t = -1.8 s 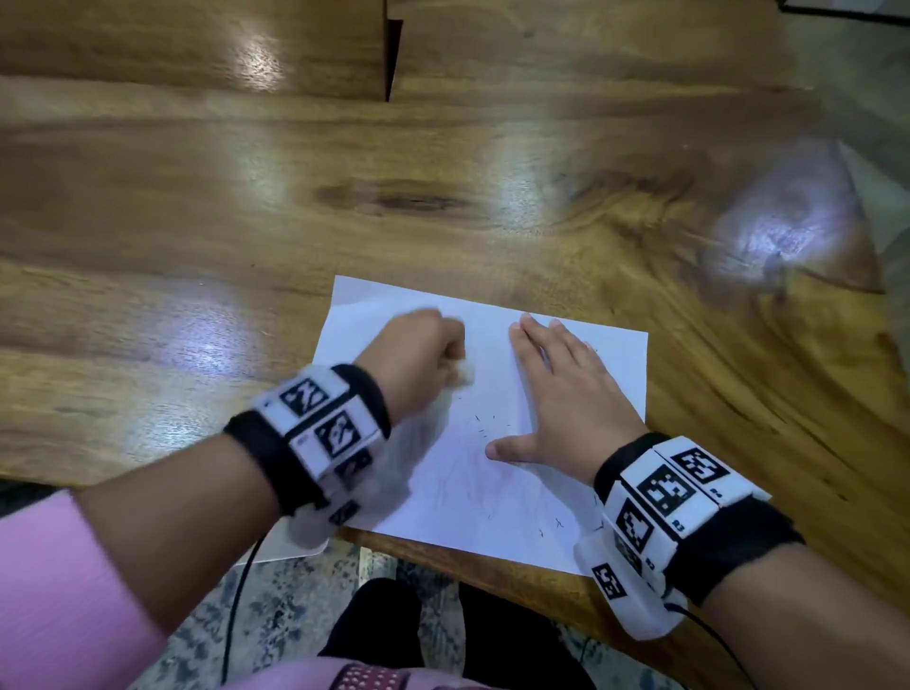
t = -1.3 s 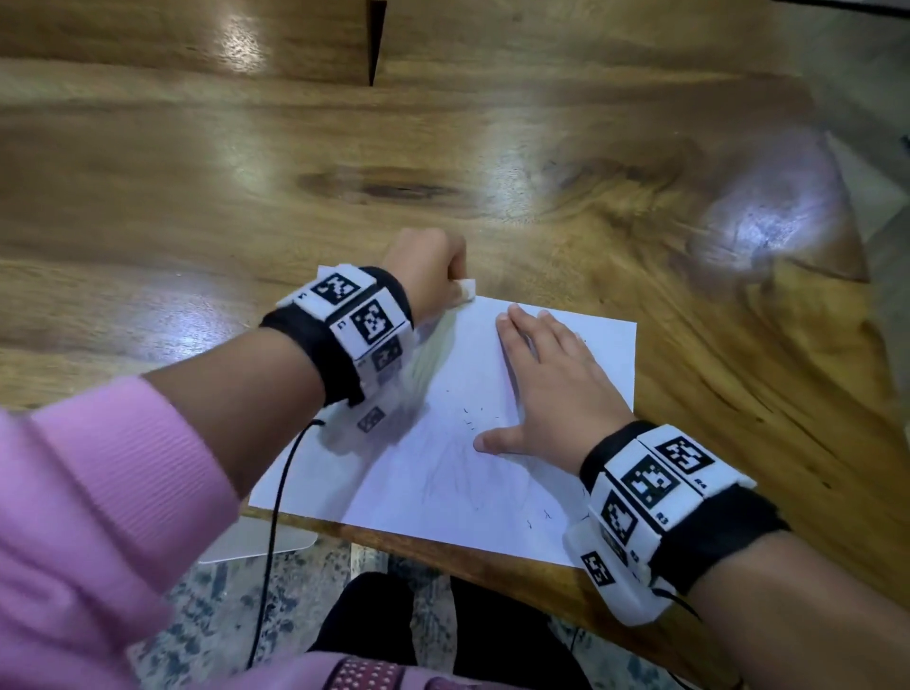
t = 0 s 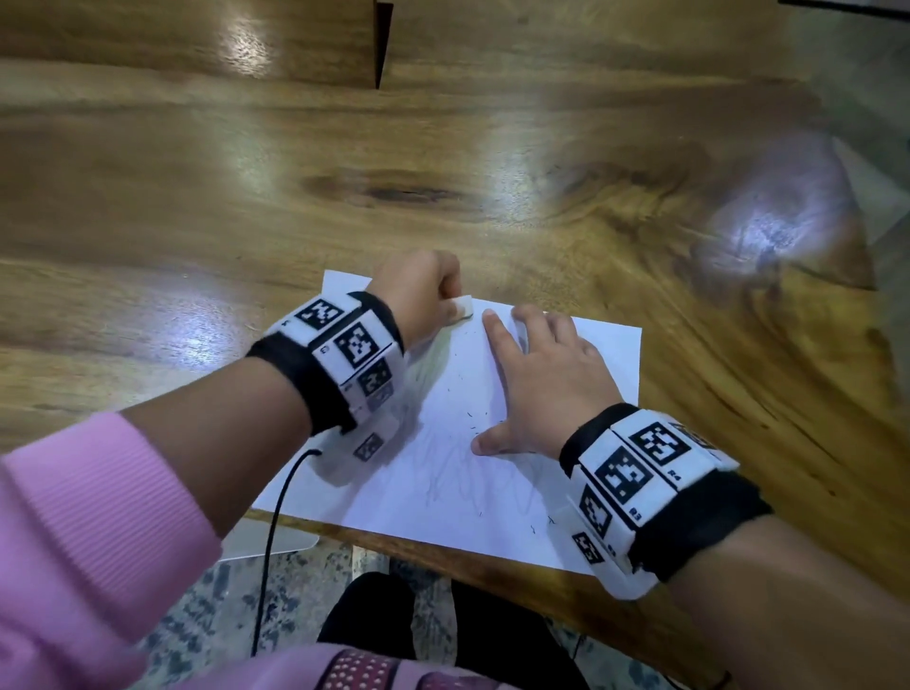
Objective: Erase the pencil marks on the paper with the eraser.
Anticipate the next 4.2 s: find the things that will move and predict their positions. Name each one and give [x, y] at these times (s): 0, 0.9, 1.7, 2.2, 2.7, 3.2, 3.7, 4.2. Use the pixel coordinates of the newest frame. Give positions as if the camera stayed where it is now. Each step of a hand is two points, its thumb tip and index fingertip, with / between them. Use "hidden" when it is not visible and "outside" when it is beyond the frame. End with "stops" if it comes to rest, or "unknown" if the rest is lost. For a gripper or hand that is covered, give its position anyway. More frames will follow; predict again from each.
small white eraser: [462, 307] [431, 364] [445, 373] [442, 371] [459, 365] [495, 326] [476, 377] [463, 390]
white sheet of paper with pencil marks: [466, 420] [467, 419] [467, 419] [466, 420] [510, 438] stops
left hand: [468, 307]/[457, 303] [436, 364]/[422, 363] [446, 368]/[430, 369] [454, 371]/[435, 371] [463, 365]/[457, 358] [496, 319]/[489, 314] [480, 366]/[470, 364] [468, 381]/[457, 381]
right hand: [466, 441]/[486, 304] [467, 445]/[487, 304] [467, 444]/[487, 304] [474, 445]/[498, 309] [515, 462]/[538, 332] [496, 446]/[514, 313] stops

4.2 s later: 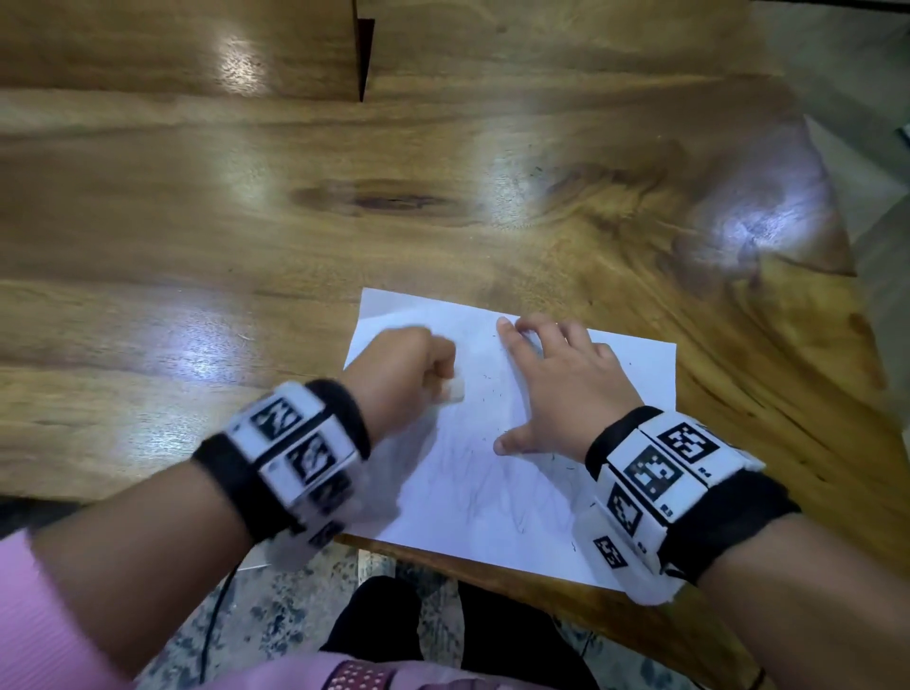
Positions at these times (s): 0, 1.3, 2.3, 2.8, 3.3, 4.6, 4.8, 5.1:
small white eraser: [452, 390] [462, 351] [444, 381] [446, 366] [444, 338] [467, 353] [434, 428] [414, 399]
left hand: [457, 381]/[446, 381] [455, 341]/[453, 339] [448, 375]/[437, 368] [453, 357]/[441, 349] [452, 335]/[440, 326] [461, 340]/[463, 343] [428, 414]/[430, 416] [416, 389]/[408, 391]
right hand: [485, 443]/[499, 312] [485, 443]/[499, 312] [457, 448]/[474, 321] stops

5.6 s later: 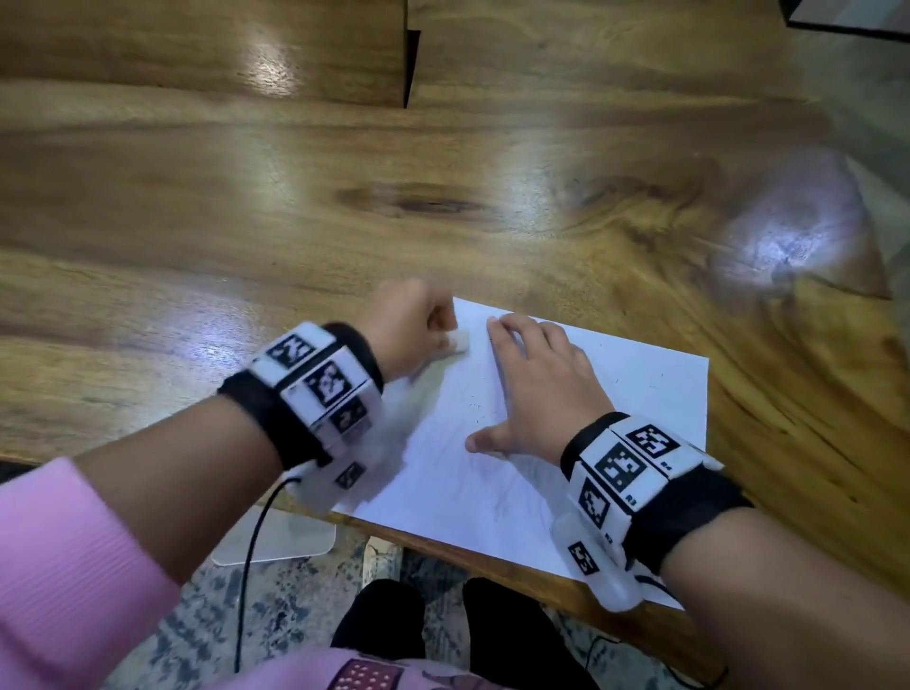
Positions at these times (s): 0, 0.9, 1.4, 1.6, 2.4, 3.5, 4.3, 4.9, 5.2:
small white eraser: [456, 341] [468, 354] [470, 332] [457, 370] [446, 331] [457, 423] [475, 359] [447, 426] [456, 371]
left hand: [459, 339]/[454, 330] [476, 347]/[466, 336] [475, 326]/[468, 316] [455, 361]/[451, 358] [454, 322]/[445, 312] [446, 410]/[450, 412] [469, 350]/[469, 344] [441, 414]/[443, 416] [452, 362]/[451, 357]

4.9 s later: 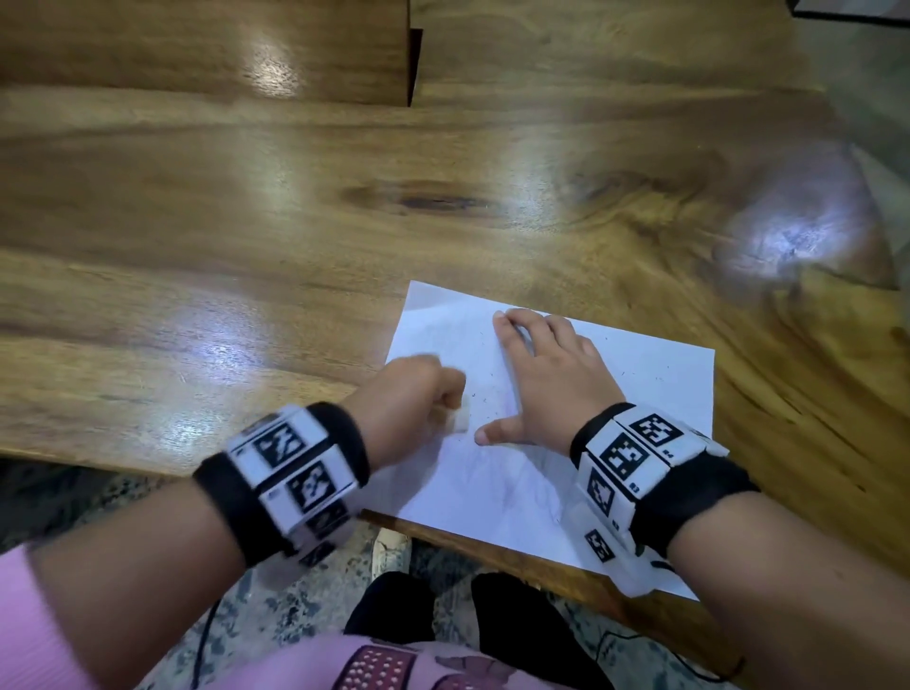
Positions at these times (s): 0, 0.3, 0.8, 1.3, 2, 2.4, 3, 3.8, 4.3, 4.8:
small white eraser: [455, 420] [463, 366] [436, 391] [461, 309] [453, 313] [451, 340] [463, 306] [446, 313] [447, 301] [418, 356]
left hand: [449, 408]/[451, 410] [460, 357]/[458, 352] [436, 390]/[430, 384] [460, 308]/[458, 304] [450, 312]/[450, 308] [453, 339]/[444, 335] [461, 301]/[457, 297] [449, 306]/[444, 301] [446, 297]/[440, 294] [421, 347]/[413, 343]
right hand: [467, 431]/[495, 303] [466, 430]/[494, 306] [444, 427]/[477, 310] [441, 424]/[477, 296] [442, 424]/[473, 292] [442, 424]/[474, 294] [441, 424]/[473, 294] [442, 424]/[468, 295] stops

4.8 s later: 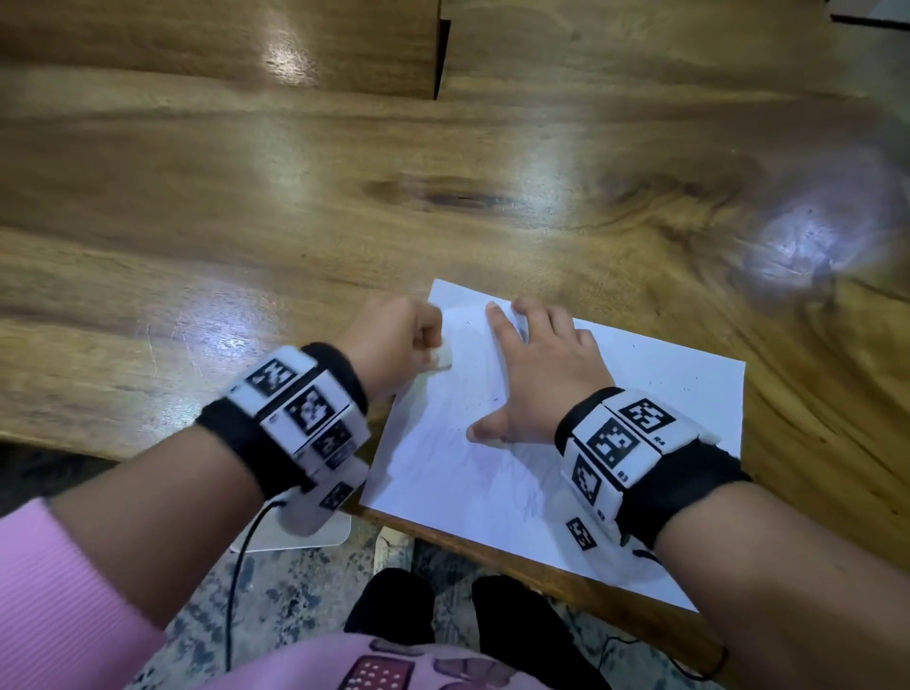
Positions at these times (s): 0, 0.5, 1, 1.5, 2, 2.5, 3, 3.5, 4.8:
small white eraser: [439, 357] [427, 379] [460, 376] [477, 346] [448, 322] [437, 348] [448, 380] [461, 332] [453, 361]
left hand: [443, 348]/[435, 344] [432, 372]/[425, 371] [467, 374]/[458, 370] [477, 344]/[473, 336] [455, 321]/[444, 319] [446, 346]/[432, 344] [453, 375]/[441, 373] [464, 326]/[461, 320] [455, 353]/[451, 348]
right hand: [465, 429]/[489, 295] [459, 433]/[490, 295] [460, 433]/[490, 298] [460, 432]/[490, 298] [462, 433]/[475, 297] [462, 434]/[477, 299] [461, 432]/[476, 298] [468, 403]/[483, 283] [505, 385]/[452, 313]

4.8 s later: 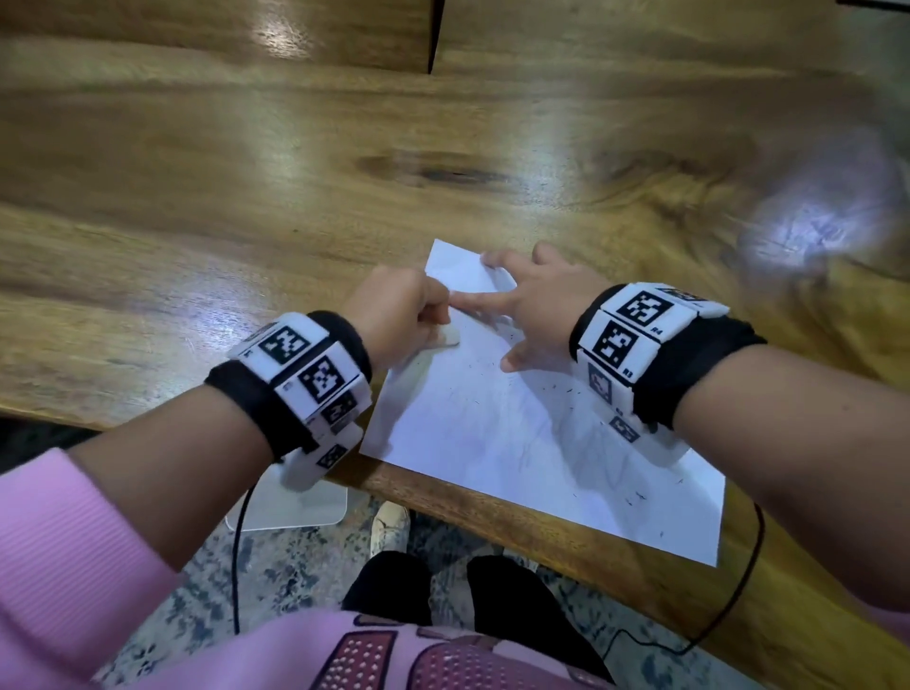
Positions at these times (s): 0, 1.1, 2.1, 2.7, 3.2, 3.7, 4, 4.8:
small white eraser: [445, 336] [433, 417] [445, 373] [461, 364] [466, 345] [501, 323] [499, 347] [486, 382]
left hand: [448, 328]/[444, 323] [436, 410]/[430, 405] [451, 374]/[439, 364] [465, 364]/[455, 353] [472, 343]/[457, 333] [501, 320]/[496, 313] [504, 349]/[493, 340] [496, 377]/[482, 367]
right hand: [497, 360]/[445, 289] [499, 359]/[445, 287] [509, 343]/[465, 269] [508, 342]/[465, 271] [515, 341]/[470, 276] [536, 331]/[488, 285] [537, 332]/[483, 273] [538, 332]/[490, 266]

